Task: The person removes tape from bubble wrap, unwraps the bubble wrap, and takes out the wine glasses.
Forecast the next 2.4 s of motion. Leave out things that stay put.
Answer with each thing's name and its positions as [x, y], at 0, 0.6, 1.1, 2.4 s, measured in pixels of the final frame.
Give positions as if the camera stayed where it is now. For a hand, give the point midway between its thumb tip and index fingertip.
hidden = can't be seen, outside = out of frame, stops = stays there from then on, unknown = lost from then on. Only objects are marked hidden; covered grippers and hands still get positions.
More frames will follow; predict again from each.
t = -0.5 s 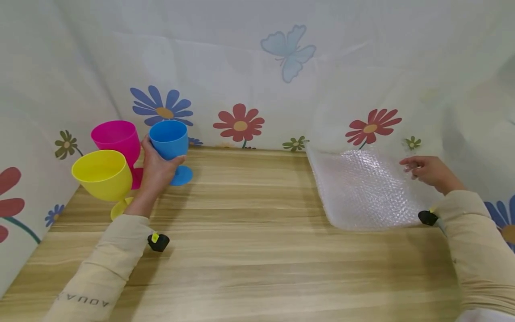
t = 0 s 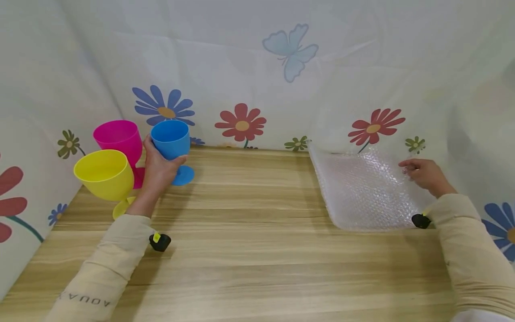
right hand: [394, 170] [388, 177] [384, 182] [382, 184]

